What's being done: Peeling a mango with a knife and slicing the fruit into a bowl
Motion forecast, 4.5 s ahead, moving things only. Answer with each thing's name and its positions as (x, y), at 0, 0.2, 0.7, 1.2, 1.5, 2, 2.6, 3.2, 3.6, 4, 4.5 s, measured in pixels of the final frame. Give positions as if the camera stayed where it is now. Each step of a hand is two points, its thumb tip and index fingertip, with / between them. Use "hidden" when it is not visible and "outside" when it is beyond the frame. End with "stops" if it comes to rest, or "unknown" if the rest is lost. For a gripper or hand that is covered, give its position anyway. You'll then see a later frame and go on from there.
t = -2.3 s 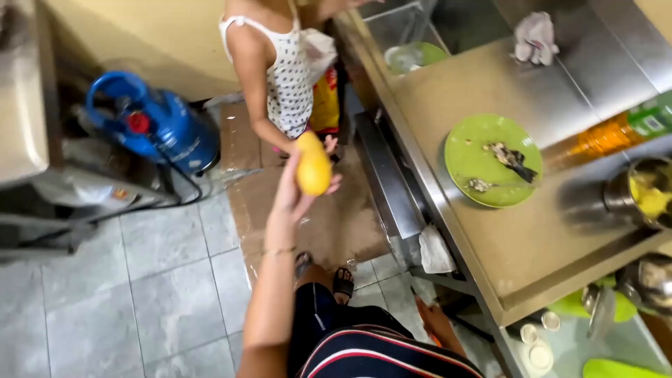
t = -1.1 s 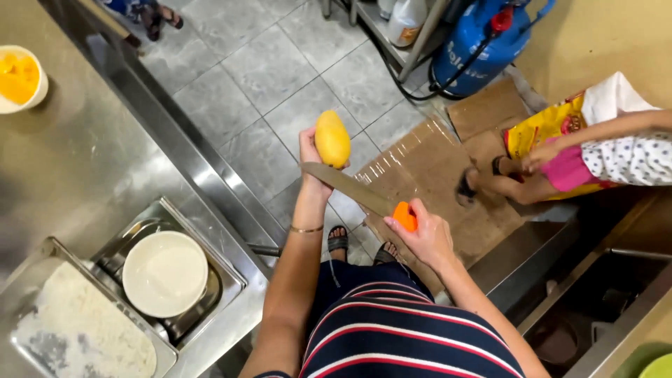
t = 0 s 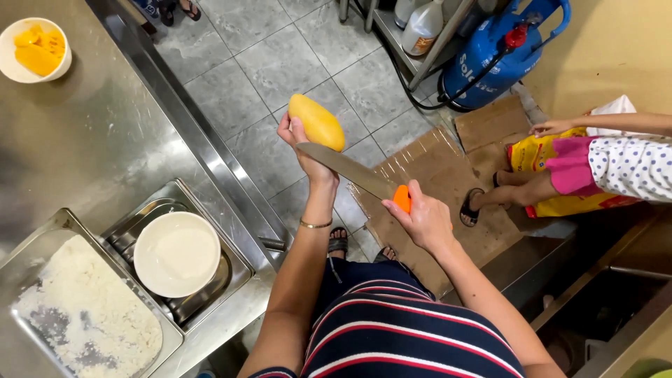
yellow mango: (317, 122) (326, 128) (343, 134) (350, 148) (386, 169) (607, 344) outside outside outside outside outside
orange-handled knife: (370, 182) (360, 177) (356, 170) (368, 187) (401, 198) (597, 375) outside outside outside outside outside
left hand: (289, 120)/(290, 110) (299, 130)/(297, 121) (321, 134)/(315, 125) (325, 133)/(339, 129) (364, 151)/(378, 149) (589, 335)/(573, 331) outside outside outside outside outside
right hand: (385, 204)/(409, 199) (374, 201)/(398, 198) (368, 194)/(392, 192) (379, 197)/(407, 191) (402, 215)/(432, 211) outside outside outside outside outside outside

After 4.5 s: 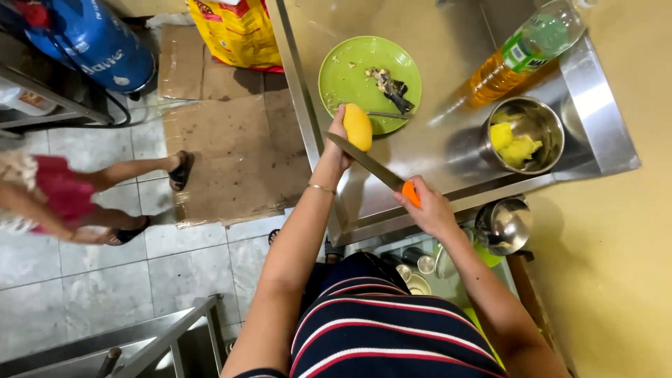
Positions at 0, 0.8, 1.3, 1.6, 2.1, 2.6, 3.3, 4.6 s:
yellow mango: (357, 127) (356, 120) (358, 116) (366, 104) (367, 116) (372, 119) (375, 143) (358, 159)
orange-handled knife: (383, 173) (389, 167) (375, 151) (374, 129) (383, 158) (377, 148) (390, 142) (392, 156)
left hand: (343, 104)/(359, 118) (336, 100)/(358, 108) (335, 104)/(349, 103) (346, 98)/(355, 90) (356, 91)/(374, 104) (354, 96)/(376, 108) (360, 129)/(375, 138) (369, 153)/(357, 153)
right hand: (392, 197)/(402, 188) (407, 188)/(416, 180) (386, 176)/(399, 173) (382, 158)/(395, 161) (401, 182)/(415, 175) (393, 177)/(409, 169) (396, 161)/(414, 153) (371, 159)/(384, 151)

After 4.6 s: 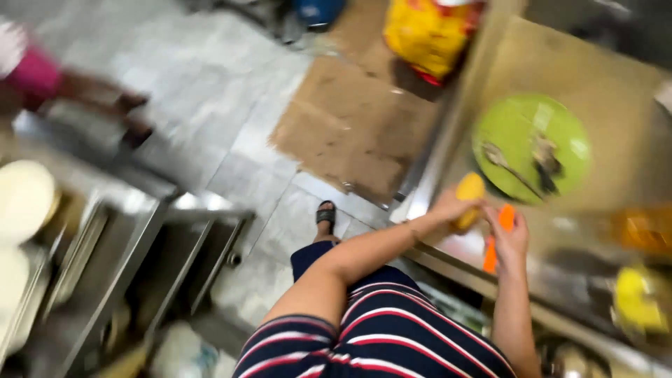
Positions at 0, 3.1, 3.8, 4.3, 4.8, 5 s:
yellow mango: (468, 200) (487, 298) (489, 232) (495, 238) (512, 225) (500, 224)
orange-handled knife: (504, 220) (542, 327) (519, 208) (524, 212) (557, 230) (548, 229)
white bowl: (21, 200) (27, 3) (459, 177) (478, 189) stops
left hand: (489, 202)/(474, 195) (52, 28)/(46, 38) (434, 170)/(426, 164) (459, 193)/(448, 195) (531, 238)/(518, 218) (516, 236)/(509, 224)
right hand: (484, 208)/(499, 211) (492, 346)/(502, 360) (489, 235)/(519, 240) (495, 240)/(524, 245) (510, 238)/(523, 239) (507, 239)/(515, 241)

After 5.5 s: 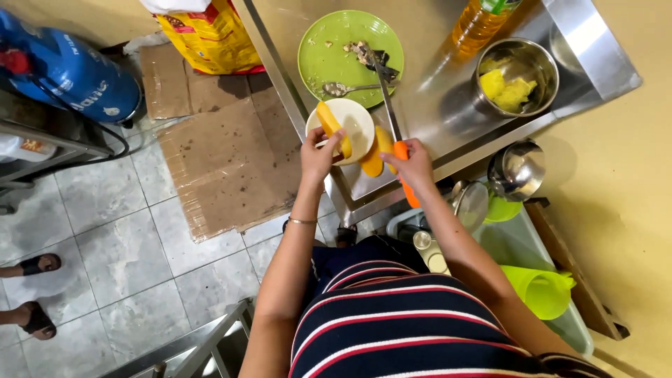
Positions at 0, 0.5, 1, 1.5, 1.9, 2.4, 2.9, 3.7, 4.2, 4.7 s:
yellow mango: (334, 129) (335, 134) (388, 160) (385, 153) (362, 138) (360, 147) (360, 148) (360, 136) (358, 127) (351, 127)
orange-handled knife: (393, 126) (382, 131) (398, 99) (370, 82) (406, 82) (410, 76) (404, 80) (412, 87) (391, 88) (389, 84)
mango cheek: (385, 147) (378, 158) (377, 161) (375, 163) stops
left hand: (344, 129)/(331, 128) (344, 131)/(334, 133) (387, 187)/(372, 103) (380, 184)/(356, 105) (357, 142)/(360, 127) (353, 143)/(362, 141) (356, 142)/(363, 144) (351, 125)/(353, 125) (355, 107)/(348, 114) (351, 113)/(347, 106)
right hand: (381, 154)/(400, 144) (374, 162)/(389, 153) (395, 123)/(381, 131) (361, 120)/(360, 128) (378, 119)/(389, 107) (382, 125)/(393, 100) (386, 127)/(392, 99) (390, 138)/(391, 107) (366, 141)/(378, 108) (369, 137)/(374, 110)

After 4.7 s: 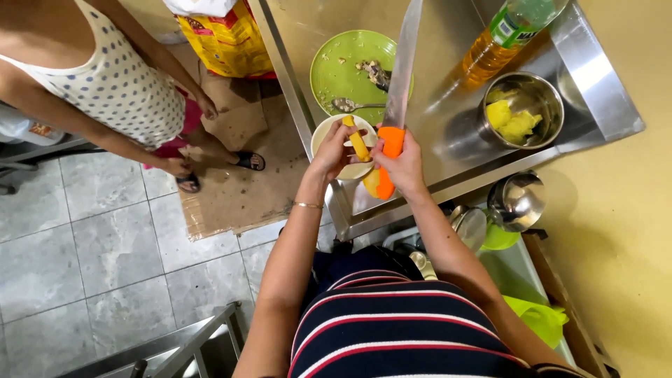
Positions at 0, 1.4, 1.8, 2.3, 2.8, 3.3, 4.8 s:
yellow mango: (356, 140) (366, 143) (363, 156) (368, 148) (327, 140) (351, 141) (366, 136)
orange-handled knife: (397, 103) (401, 112) (388, 116) (430, 116) (492, 107) (442, 116) (398, 115)
strip of mango peel: hidden hidden hidden (397, 142) (459, 132) (400, 153) (417, 149)
left hand: (358, 126)/(354, 119) (365, 116)/(361, 120) (375, 180)/(373, 138) (360, 168)/(385, 138) (341, 138)/(346, 114) (358, 120)/(354, 127) (361, 110)/(368, 113)
right hand: (373, 152)/(380, 126) (374, 158)/(383, 135) (372, 163)/(377, 144) (414, 137)/(417, 124) (470, 129)/(472, 112) (415, 144)/(432, 135) (373, 151)/(381, 131)

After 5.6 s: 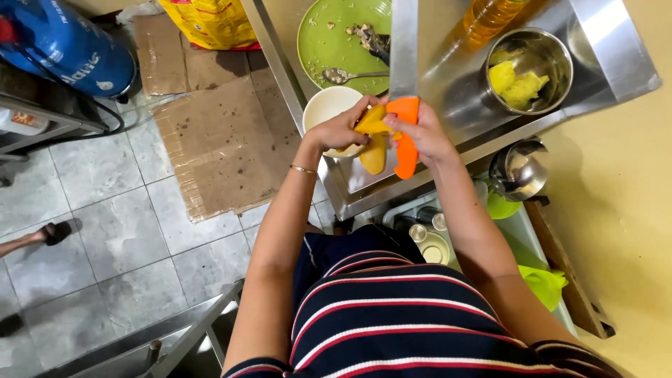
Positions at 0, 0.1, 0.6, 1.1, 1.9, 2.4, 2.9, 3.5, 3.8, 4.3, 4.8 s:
yellow mango: (372, 120) (376, 119) (329, 115) (345, 125) stops
orange-handled knife: (403, 84) (424, 77) (489, 84) (439, 96) (456, 107) (386, 119) (357, 119) (356, 114) (351, 109) (350, 115) (361, 111)
mango cheek: (374, 155) (374, 155) (374, 155) (374, 155) (394, 152) (347, 102) (336, 105) (338, 103) (338, 101) (340, 105) (336, 113)
strip of mango peel: hidden (387, 116) (430, 113) (420, 126) stops
left hand: (371, 141)/(384, 109) (367, 144)/(382, 112) (347, 130)/(351, 104) (373, 157)/(391, 142) (377, 159)/(395, 141) (326, 88)/(340, 82) (312, 90)/(336, 90) (313, 87)/(348, 84) (311, 80)/(347, 75) (309, 71)/(331, 75) (329, 93)/(334, 90)
right hand: (383, 119)/(390, 102) (402, 106)/(406, 90) (456, 109)/(462, 92) (430, 120)/(442, 109) (434, 125)/(442, 123) (397, 141)/(398, 109) (369, 150)/(362, 121) (369, 142)/(362, 113) (362, 140)/(360, 112) (366, 145)/(357, 114) (374, 141)/(368, 113)

